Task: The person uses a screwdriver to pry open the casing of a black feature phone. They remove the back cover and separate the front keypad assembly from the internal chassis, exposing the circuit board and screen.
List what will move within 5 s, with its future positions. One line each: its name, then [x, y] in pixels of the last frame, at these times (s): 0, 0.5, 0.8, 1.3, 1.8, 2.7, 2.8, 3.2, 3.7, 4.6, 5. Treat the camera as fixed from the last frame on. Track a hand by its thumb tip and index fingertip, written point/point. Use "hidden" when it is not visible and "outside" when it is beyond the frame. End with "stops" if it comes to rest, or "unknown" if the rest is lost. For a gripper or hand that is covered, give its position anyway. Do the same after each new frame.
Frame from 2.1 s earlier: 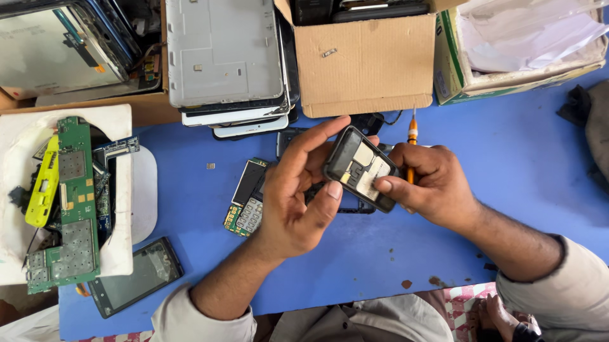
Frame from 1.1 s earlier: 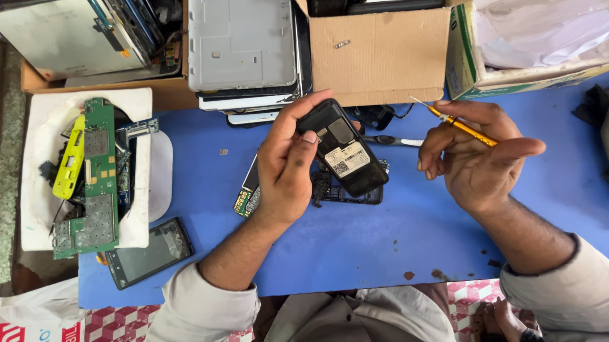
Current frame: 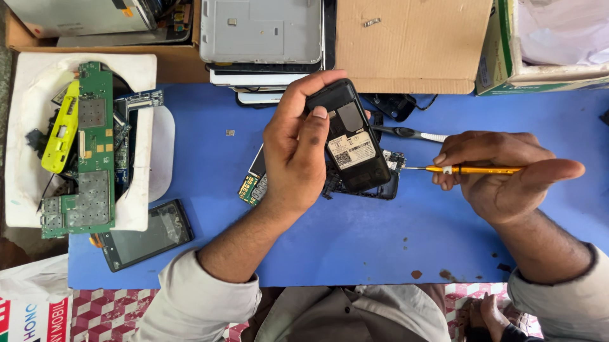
black feature phone: [347, 137] [348, 133] [351, 135] [355, 131] [386, 124] [374, 148] [374, 148] [372, 146] [372, 145] [367, 146] [366, 142]
orange precision screwdriver: [464, 170] [465, 176] [456, 188] [463, 195] [494, 147] [448, 173] [445, 172] [436, 178] [439, 179] [443, 172] [432, 174]
left hand: [321, 106]/[340, 75] [322, 108]/[337, 81] [323, 107]/[339, 77] [329, 109]/[341, 80] [366, 131]/[364, 109] [375, 159]/[387, 122] [374, 159]/[388, 123] [369, 159]/[385, 121] [372, 157]/[386, 119] [369, 158]/[380, 118] [367, 153]/[381, 112]
right hand: [573, 176]/[451, 162] [576, 185]/[455, 169] [551, 209]/[444, 178] [488, 211]/[443, 177] [483, 139]/[480, 120] [436, 160]/[435, 150] [432, 160]/[431, 153] [417, 170]/[419, 155] [426, 166]/[425, 156] [429, 160]/[431, 154] [405, 164]/[415, 151]

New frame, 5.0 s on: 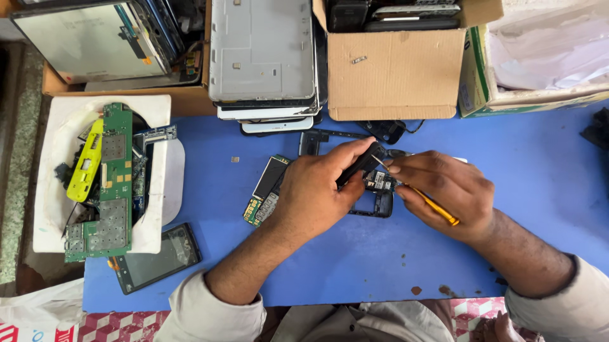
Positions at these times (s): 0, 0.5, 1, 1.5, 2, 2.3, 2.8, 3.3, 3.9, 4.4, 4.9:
black feature phone: [359, 164] [359, 166] [358, 168] [369, 173] [378, 179] [375, 165] [375, 160] [352, 158] [362, 160] [370, 160] [385, 179]
orange precision screwdriver: [418, 192] [386, 165] [380, 167] [434, 191] [440, 184] [448, 181] [450, 169] [429, 196] [429, 194] [427, 187] [445, 176]
left hand: [360, 175]/[370, 138] [361, 177]/[368, 140] [360, 178]/[368, 144] [373, 182]/[377, 150] [377, 177]/[380, 147] [372, 163]/[380, 130] [377, 178]/[370, 123] [383, 178]/[347, 137] [382, 168]/[368, 145] [385, 173]/[372, 149] [402, 192]/[394, 159]
right hand: [394, 184]/[401, 171] [387, 183]/[389, 170] [387, 183]/[388, 172] [409, 200]/[420, 170] [410, 196]/[430, 158] [416, 190]/[437, 153] [428, 170]/[438, 138] [408, 188]/[417, 166] [407, 185]/[416, 163] [408, 173]/[414, 154] [429, 168]/[443, 146]

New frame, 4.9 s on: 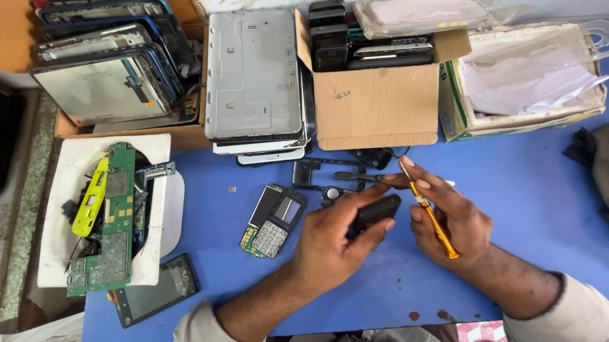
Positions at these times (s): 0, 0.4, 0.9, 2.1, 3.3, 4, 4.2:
black feature phone: [373, 213] [346, 200] [337, 186] [346, 187] [348, 189] [349, 181] [350, 182]
orange precision screwdriver: [428, 209] [423, 227] [410, 232] [410, 228] [404, 233] [411, 226] [413, 221]
left hand: [390, 225]/[381, 193] [353, 189]/[350, 172] [331, 174]/[331, 161] [348, 193]/[338, 182] [354, 198]/[345, 185] [345, 188]/[337, 178] [345, 188]/[338, 178]
right hand: [413, 202]/[423, 181] [399, 229]/[413, 202] [384, 217]/[385, 205] [392, 210]/[386, 195] [386, 209]/[382, 193] [385, 203]/[390, 201] [387, 198]/[392, 197]

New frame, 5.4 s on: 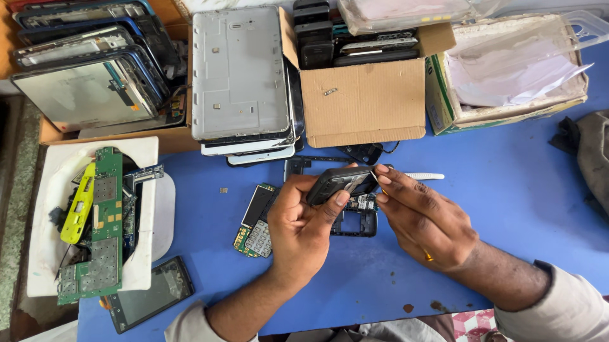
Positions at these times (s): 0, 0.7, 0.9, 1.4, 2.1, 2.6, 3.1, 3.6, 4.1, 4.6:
black feature phone: [343, 184] [342, 188] [340, 187] [338, 185] [341, 181] [340, 184] [337, 179] [344, 176] [339, 167] [346, 168]
orange precision screwdriver: [403, 218] [396, 223] [398, 218] [425, 204] [427, 183] [419, 180] [412, 181] [413, 205] [425, 187] [416, 193]
left hand: [342, 197]/[332, 188] [343, 202]/[334, 193] [343, 200]/[333, 189] [337, 197]/[329, 187] [332, 188]/[326, 171] [333, 185]/[327, 169] [329, 176]/[325, 163] [334, 180]/[328, 170] [319, 169]/[316, 155] [332, 181]/[334, 153]
right hand: [384, 197]/[384, 192] [390, 198]/[377, 194] [379, 192]/[373, 191] [387, 197]/[383, 185] [394, 191]/[382, 179] [395, 187]/[381, 179] [390, 185]/[376, 173] [398, 197]/[382, 177] [403, 185]/[413, 171] [394, 186]/[402, 174]

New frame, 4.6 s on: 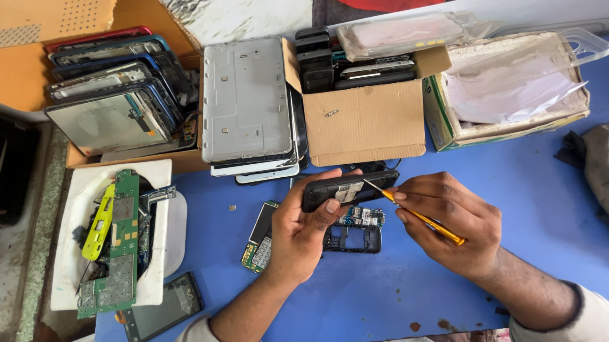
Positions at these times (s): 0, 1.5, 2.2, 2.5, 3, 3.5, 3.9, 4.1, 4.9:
black feature phone: [349, 189] [355, 196] [353, 197] [352, 198] [355, 208] [350, 199] [344, 192] [344, 194] [348, 198]
orange precision screwdriver: [417, 214] [385, 198] [388, 189] [391, 190] [391, 197] [388, 189] [380, 189] [377, 191] [368, 195]
left hand: [336, 202]/[337, 174] [348, 219]/[347, 193] [352, 209]/[352, 187] [350, 208]/[354, 187] [351, 215]/[351, 193] [342, 206]/[348, 176] [337, 201]/[341, 173] [336, 203]/[341, 177] [349, 208]/[353, 182]
right hand: [396, 206]/[401, 195] [396, 209]/[387, 183] [420, 192]/[395, 180] [419, 183]/[400, 181] [422, 189]/[398, 192] [412, 194]/[393, 187] [385, 199]/[380, 179] [389, 200]/[377, 180] [386, 205]/[374, 186]

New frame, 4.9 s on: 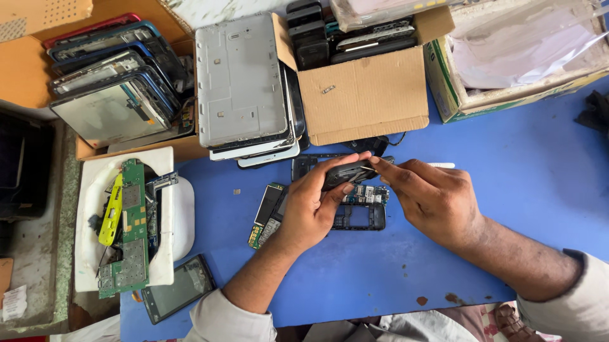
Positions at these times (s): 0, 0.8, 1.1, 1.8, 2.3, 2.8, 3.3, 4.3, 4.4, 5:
black feature phone: [350, 173] [352, 179] [352, 183] [344, 181] [346, 182] [351, 181] [349, 178] [341, 173] [335, 166] [337, 159]
orange precision screwdriver: [372, 169] [377, 178] [377, 181] [365, 199] hidden hidden hidden [370, 192] [379, 184] [379, 164]
left hand: [352, 184]/[354, 156] [355, 193]/[364, 165] [355, 200]/[366, 169] [359, 189]/[329, 174] [356, 185]/[332, 174] [358, 196]/[335, 177] [357, 197]/[330, 166] [346, 190]/[316, 151] [340, 183]/[305, 143] [336, 179]/[311, 138]
right hand: [391, 179]/[376, 159] [402, 173]/[382, 167] [397, 175]/[386, 174] [371, 198]/[371, 187] [366, 194]/[370, 186] [368, 195]/[374, 190] [374, 205]/[382, 197] [381, 200]/[383, 188] [389, 190]/[395, 180] [390, 172]/[390, 159]

